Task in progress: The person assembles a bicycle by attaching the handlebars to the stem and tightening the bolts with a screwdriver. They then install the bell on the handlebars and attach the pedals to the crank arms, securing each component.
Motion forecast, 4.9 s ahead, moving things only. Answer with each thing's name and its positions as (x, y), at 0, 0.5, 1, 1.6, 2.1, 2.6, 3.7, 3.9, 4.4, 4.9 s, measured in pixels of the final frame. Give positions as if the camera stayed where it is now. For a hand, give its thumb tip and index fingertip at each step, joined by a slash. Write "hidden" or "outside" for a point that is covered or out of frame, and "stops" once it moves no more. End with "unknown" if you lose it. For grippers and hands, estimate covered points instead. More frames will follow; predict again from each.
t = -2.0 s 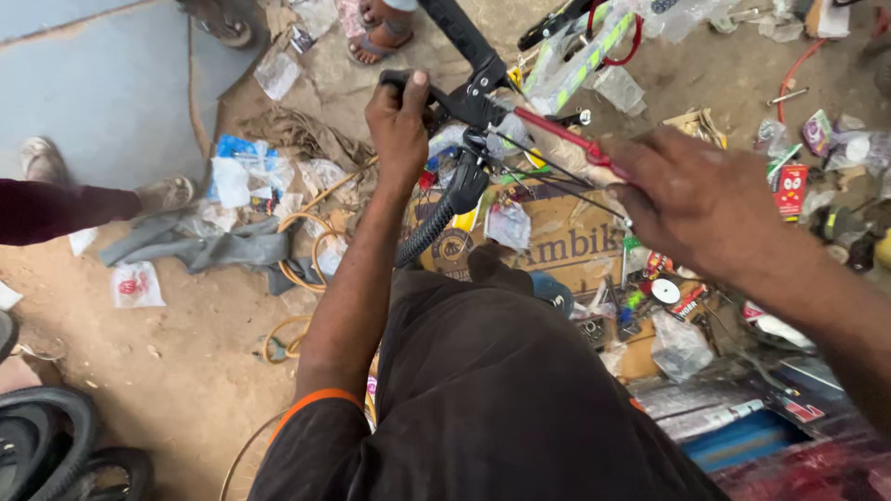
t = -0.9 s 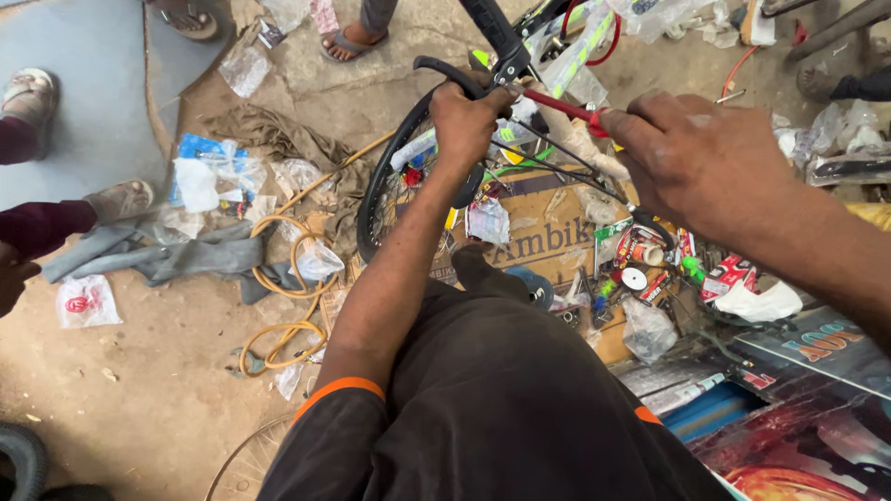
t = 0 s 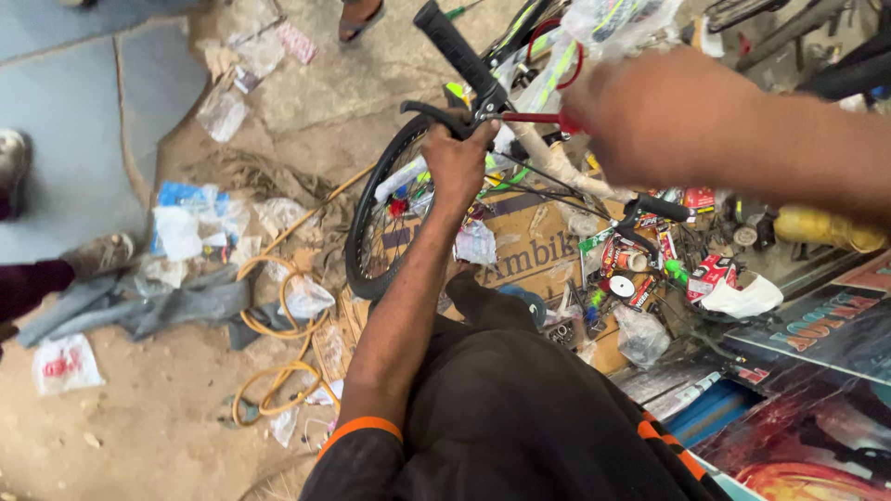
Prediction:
red-handled screwdriver: (568, 120) (562, 109) (569, 107) (561, 115) (570, 111) (587, 130) (616, 275) (625, 287) (722, 278) (740, 259)
grey and neon green bicycle: (536, 100) (538, 104) (536, 93) (534, 94) (537, 104) (540, 101) (557, 126) (542, 120) (532, 123) (530, 137)
left hand: (493, 122)/(473, 123) (495, 129)/(475, 128) (493, 123)/(472, 119) (492, 118)/(474, 115) (493, 122)/(475, 124) (485, 122)/(474, 119) (347, 84)/(421, 36) (347, 40)/(401, 18) (458, 207)/(465, 211) (625, 224)/(611, 218)
right hand: (593, 139)/(583, 96) (609, 121)/(588, 76) (604, 123)/(600, 83) (612, 122)/(591, 95) (585, 118)/(597, 84) (599, 120)/(583, 108) (637, 301)/(632, 282) (639, 309)/(633, 289) (730, 303)/(743, 269) (751, 282)/(754, 259)

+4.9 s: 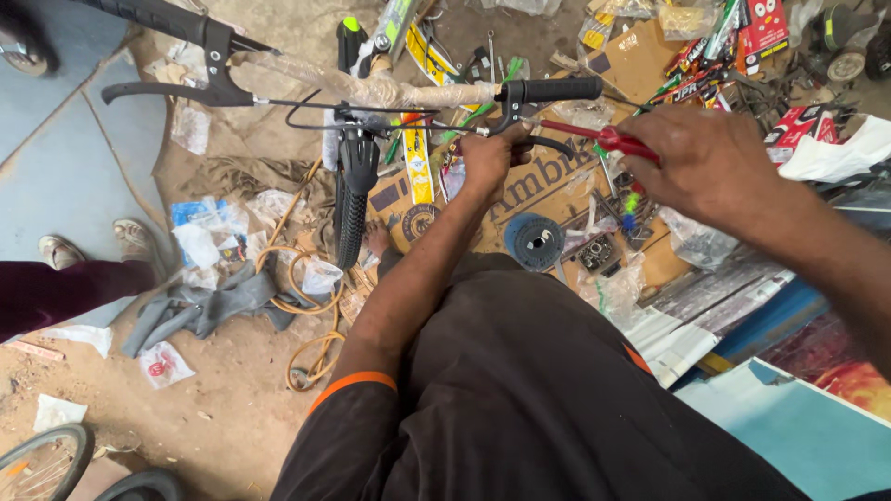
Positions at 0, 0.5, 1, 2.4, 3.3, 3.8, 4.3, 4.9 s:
red-handled screwdriver: (607, 138) (594, 142) (586, 133) (580, 106) (583, 101) (581, 112) (595, 130) (601, 100)
grey and neon green bicycle: (383, 56) (383, 53) (379, 52) (368, 63) (360, 58) (351, 63) (343, 51) (357, 33)
right hand: (626, 165)/(627, 131) (622, 178)/(615, 145) (637, 171)/(605, 135) (606, 109)/(614, 87) (599, 96)/(616, 62) (614, 125)/(634, 110) (607, 139)/(617, 115) (620, 117)/(621, 89)

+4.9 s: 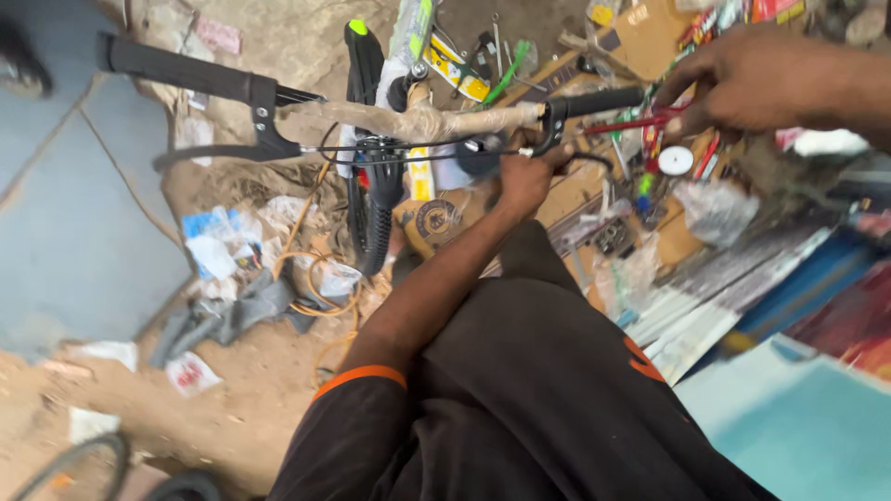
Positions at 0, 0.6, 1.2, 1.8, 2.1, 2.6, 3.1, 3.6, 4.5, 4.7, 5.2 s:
red-handled screwdriver: (654, 120) (628, 129) (620, 216) (386, 14) (394, 9) (414, 23) (434, 12) (502, 39) (500, 57) (499, 73) (513, 87)
grey and neon green bicycle: (401, 70) (425, 83) (436, 95) (394, 97) (380, 111) (370, 86) (311, 33) outside outside outside outside
left hand: (573, 145)/(550, 144) (562, 147)/(547, 147) (488, 206)/(489, 202) (372, 391)/(381, 389) (331, 423)/(339, 418) (219, 365)/(227, 364) (101, 210)/(87, 193) outside outside outside outside
right hand: (678, 139)/(674, 107) (703, 148)/(676, 120) (646, 233)/(616, 199) (374, 9)/outside (376, 33)/outside (392, 27)/(412, 26) (421, 52)/(429, 38) (457, 64)/(472, 55) (456, 92)/(470, 80) (455, 88)/(469, 83) (465, 89)/(481, 94)

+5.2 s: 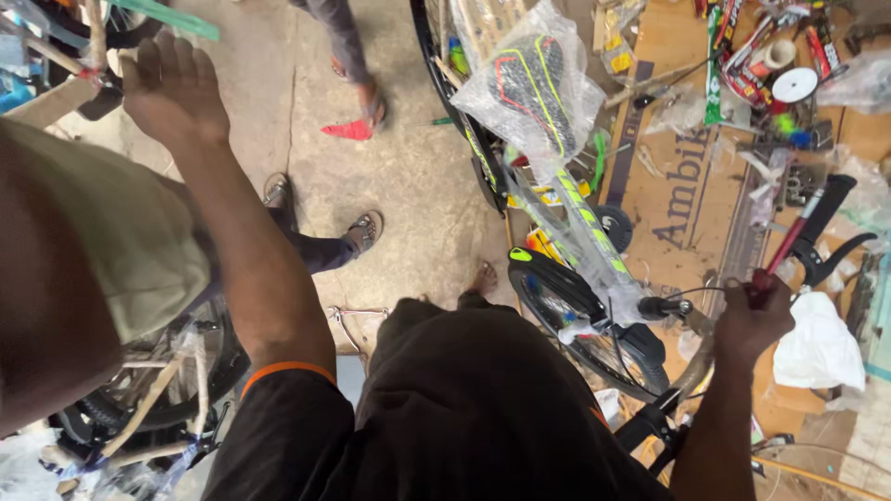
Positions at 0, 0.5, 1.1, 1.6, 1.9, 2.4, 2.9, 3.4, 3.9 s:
red-handled screwdriver: (777, 262) (769, 259) (755, 265) (735, 283) (708, 275) (631, 259) (659, 258) (688, 256) (684, 293)
grey and neon green bicycle: (578, 223) (571, 221) (581, 222) (589, 208) stops
black and silver bicycle bell: hidden hidden (215, 162) (611, 185) (668, 211) (663, 205) (658, 208) (669, 207) (660, 210)
small clear plastic bag: hidden hidden (211, 159) (617, 183) (677, 212) (673, 201) (665, 208) (676, 210) (667, 213)
left hand: (122, 66)/(147, 47) (44, 167)/(58, 115) (174, 146)/(210, 140) (615, 157)/(628, 173) (684, 164)/(685, 206) (685, 198)/(676, 207) (692, 181)/(674, 205) (715, 181)/(701, 215) (678, 204)/(664, 217)
right hand: (734, 284)/(753, 281) (730, 287)/(748, 283) (727, 285)/(748, 280) (692, 264)/(694, 276) (660, 245)/(677, 257) (634, 249)/(636, 244) (631, 262)/(623, 260) (660, 226)/(649, 238) (676, 244)/(663, 259)

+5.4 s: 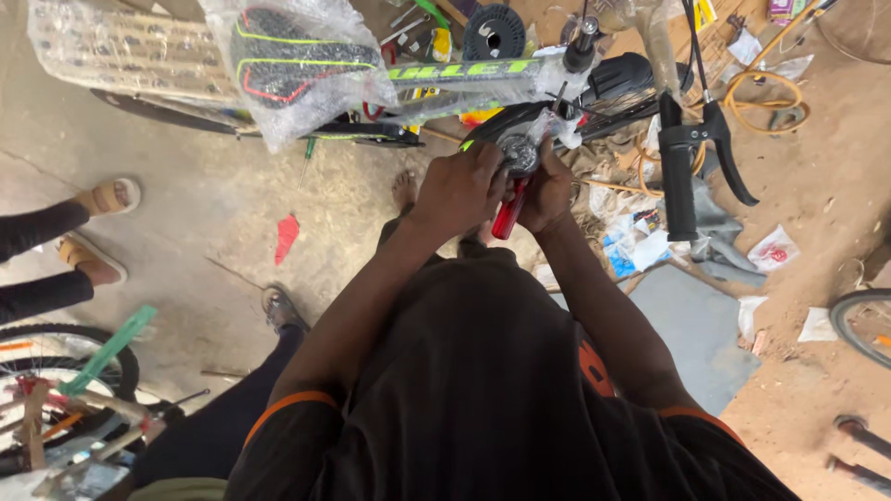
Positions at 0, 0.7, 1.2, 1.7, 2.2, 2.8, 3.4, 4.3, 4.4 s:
red-handled screwdriver: (515, 199) (526, 208) (524, 256) (594, 269) (589, 265) (556, 191) (508, 165) (503, 138) (486, 143)
grey and neon green bicycle: (418, 84) (418, 84) (418, 84) (446, 86) (448, 86) (421, 84) stops
black and silver bicycle bell: (518, 153) (552, 181) hidden hidden hidden (524, 179) (484, 160) (467, 127) (460, 123)
small clear plastic bag: (519, 149) (554, 174) hidden hidden hidden (496, 187) (473, 195) (382, 95) hidden
left hand: (504, 177)/(491, 163) (572, 203)/(564, 180) (710, 263)/(736, 229) (690, 244)/(670, 231) (690, 250)/(677, 231) (514, 151)/(522, 166) (473, 163)/(454, 160) (427, 142)/(416, 74) (461, 159)/(456, 95)
right hand: (550, 135)/(505, 143) (554, 160)/(515, 160) (557, 200)/(532, 198) (629, 247)/(614, 238) (626, 232)/(603, 229) (547, 171)/(533, 152) (523, 141)/(481, 123) (481, 129)/(476, 89) (471, 119)/(469, 84)

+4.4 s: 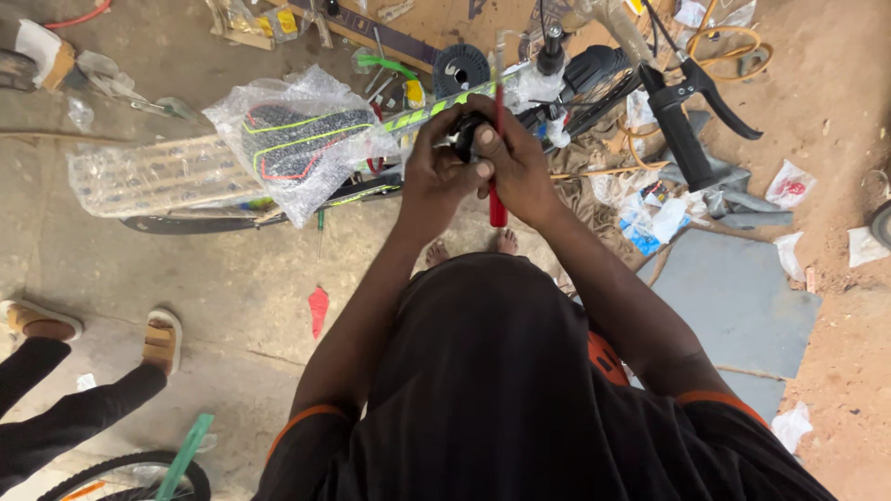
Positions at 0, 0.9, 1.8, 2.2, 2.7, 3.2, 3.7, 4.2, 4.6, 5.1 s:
red-handled screwdriver: (498, 146) (496, 169) (543, 167) (562, 177) (558, 178) (550, 183) (541, 178) (525, 167) (533, 172) (510, 165)
black and silver bicycle bell: (469, 136) (457, 188) (507, 197) (523, 192) (517, 186) (504, 185) (496, 181) (485, 186) (474, 196) (430, 152)
left hand: (478, 169)/(456, 115) (435, 181)/(440, 167) (485, 187)/(485, 174) (500, 180)/(504, 168) (497, 177)/(497, 166) (486, 177)/(483, 167) (479, 174)/(475, 162) (479, 176)/(470, 163) (451, 158)/(469, 173) (405, 132)/(430, 139)
right hand: (480, 128)/(468, 101) (465, 176)/(472, 175) (518, 175)/(520, 172) (534, 175)/(539, 173) (528, 169)/(530, 170) (521, 173)/(521, 169) (508, 170)/(505, 169) (493, 163)/(498, 174) (501, 178)/(498, 175) (473, 158)/(475, 166)

